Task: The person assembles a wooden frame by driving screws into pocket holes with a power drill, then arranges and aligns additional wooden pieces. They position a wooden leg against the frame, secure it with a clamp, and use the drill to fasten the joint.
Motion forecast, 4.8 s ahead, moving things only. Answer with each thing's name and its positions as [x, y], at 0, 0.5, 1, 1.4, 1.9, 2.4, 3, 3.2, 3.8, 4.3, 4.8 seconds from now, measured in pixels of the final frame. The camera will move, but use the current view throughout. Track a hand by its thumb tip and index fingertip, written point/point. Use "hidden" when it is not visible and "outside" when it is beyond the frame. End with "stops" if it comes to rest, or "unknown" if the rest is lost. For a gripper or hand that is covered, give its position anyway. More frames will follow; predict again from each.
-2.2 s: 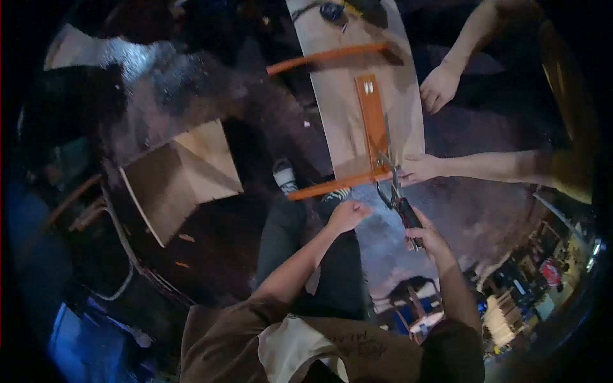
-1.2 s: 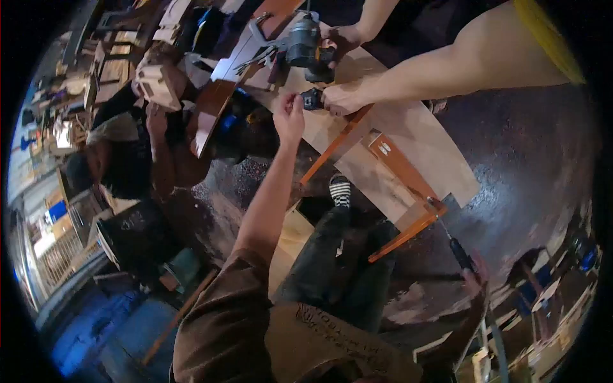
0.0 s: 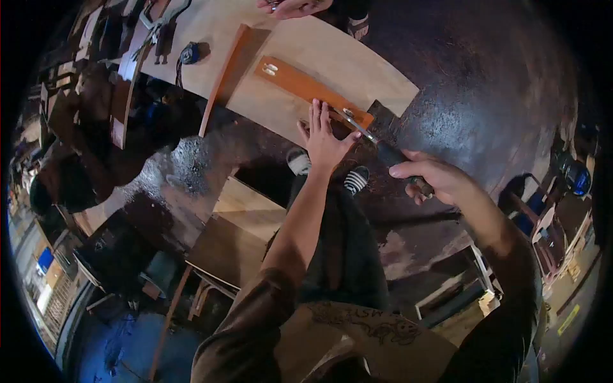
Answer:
locking C-clamp with red-black handle: [381, 147] [366, 150] [365, 149] [372, 147] [378, 145] [371, 147] stops
left hand: [359, 130]/[323, 101] [345, 134]/[310, 104] [338, 140]/[306, 107] [338, 142]/[305, 111] [339, 141]/[306, 111] [337, 142]/[311, 113] stops
right hand: [394, 166]/[392, 164] [380, 173]/[382, 157] [382, 175]/[382, 158] [386, 178]/[388, 156] [398, 176]/[392, 155] [392, 179]/[389, 158] stops

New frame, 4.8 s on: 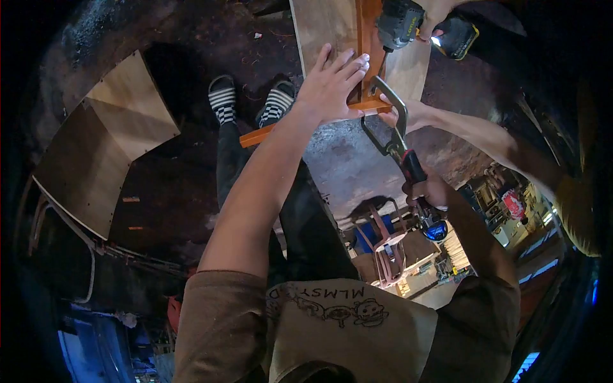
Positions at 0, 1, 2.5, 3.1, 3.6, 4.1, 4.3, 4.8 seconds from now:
locking C-clamp with red-black handle: [399, 147] [405, 153] [403, 144] [409, 141] [413, 142] [419, 136] [419, 136] [435, 136]
right hand: [412, 195]/[406, 170] [437, 208]/[414, 194] [401, 210]/[394, 207] [424, 184]/[402, 168] [445, 168]/[402, 162] [449, 164]/[411, 158] [449, 161]/[409, 157] [457, 168]/[419, 152]

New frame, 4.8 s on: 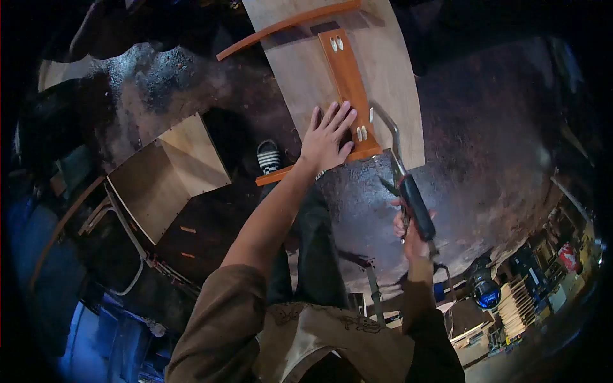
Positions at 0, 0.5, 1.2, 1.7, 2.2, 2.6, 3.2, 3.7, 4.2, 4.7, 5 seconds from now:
locking C-clamp with red-black handle: [401, 178] [344, 169] [274, 111] [255, 64] outside outside outside outside stops
wooden pocket-hole rail with attached leg: [351, 94] [351, 94] [351, 94] [351, 94] [351, 94] [351, 94] [351, 94] [351, 94] [353, 99] [348, 100] [353, 106]
tapered wooden leg: [285, 23] [285, 23] [291, 10] outside [238, 33] stops
left hand: [350, 140]/[354, 109] [280, 155]/[278, 136] [260, 28]/[258, 17] outside [252, 2]/outside outside outside [303, 35]/[309, 19] [315, 126]/[315, 105] [298, 166]/[290, 165] [298, 165]/[291, 166]
right hand: [430, 207]/[395, 198] [363, 226]/[360, 188] [241, 141]/[271, 124] [217, 76]/[247, 70] outside outside outside [368, 168]/[369, 167] [361, 152]/[360, 147] [361, 152]/[357, 148] [362, 152]/[356, 150]

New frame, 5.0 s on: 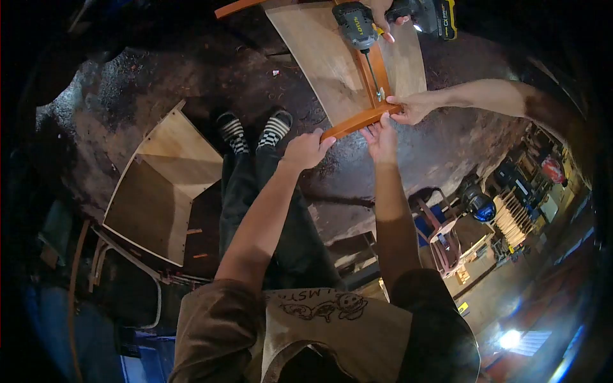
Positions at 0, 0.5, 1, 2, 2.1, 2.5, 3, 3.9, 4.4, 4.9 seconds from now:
wooden pocket-hole rail with attached leg: [374, 69] [373, 67] [371, 67] [371, 67] [372, 66] [370, 66] [373, 66] [376, 69] [369, 66] [360, 65]
tapered wooden leg: [238, 6] [238, 6] [238, 6] [238, 6] [238, 6] [238, 6] [238, 6] outside [202, 33] [230, 75]
left hand: [333, 136]/[320, 137] [332, 136]/[319, 137] [332, 135]/[318, 135] [333, 135]/[320, 138] [333, 134]/[320, 136] [334, 135]/[319, 134] [322, 43]/[316, 39] outside [188, 47]/[205, 8] [206, 98]/[252, 75]
right hand: [385, 110]/[375, 108] [386, 111]/[375, 109] [385, 110]/[376, 108] [385, 110]/[376, 107] [385, 109]/[376, 107] [384, 110]/[376, 107] [388, 108]/[378, 107] [377, 113]/[379, 115] [387, 112]/[402, 108] [402, 23]/[397, 7]

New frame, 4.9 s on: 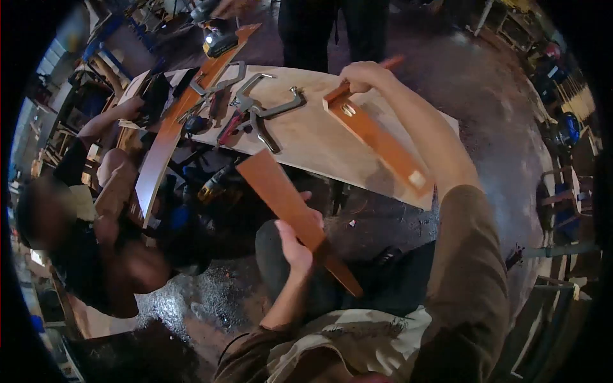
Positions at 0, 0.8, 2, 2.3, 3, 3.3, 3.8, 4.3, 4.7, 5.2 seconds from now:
wooden pocket-hole rail with attached leg: [375, 140] [369, 134] [388, 148] [378, 143] [372, 147] [376, 147] [379, 152] [379, 156] stops
tapered wooden leg: [295, 215] [434, 153] [557, 169] [551, 159] [451, 141] [437, 145] [442, 143] [449, 153] stops
left hand: [272, 218]/[301, 191] [440, 149]/[429, 141] [425, 164]/[428, 143] [410, 168]/[406, 143] [407, 170]/[402, 141] [419, 175]/[415, 146] [425, 182]/[420, 154] stops
right hand: [356, 87]/[344, 85] [462, 230]/[458, 211] [562, 141]/[553, 129] [554, 132]/[546, 121] [452, 114]/[456, 114] [436, 118]/[440, 116] [448, 159]/[438, 156] [452, 164]/[443, 162] [453, 170]/[442, 171] [450, 173]/[441, 176]

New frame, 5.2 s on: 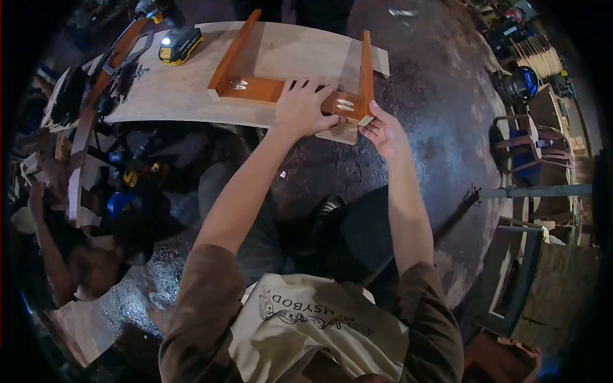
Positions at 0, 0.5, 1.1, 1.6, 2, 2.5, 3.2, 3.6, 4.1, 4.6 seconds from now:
wooden pocket-hole rail with attached leg: [275, 92] [275, 91] [279, 92] [284, 92] [284, 92] [285, 93] [280, 92] [282, 92] [289, 92] [291, 92]
left hand: [340, 117]/[331, 86] [339, 117]/[330, 88] [338, 120]/[343, 108] [348, 121]/[350, 117] [350, 122]/[350, 116] [349, 122]/[348, 121] [345, 119]/[347, 119] stops
right hand: [373, 100]/[364, 106] [375, 99]/[363, 104] [378, 101]/[366, 111] [371, 108]/[361, 114] [371, 107]/[369, 124] [369, 108]/[370, 121] [366, 109]/[368, 122] [367, 107]/[366, 120] [374, 109]/[371, 130] [374, 109]/[369, 128]

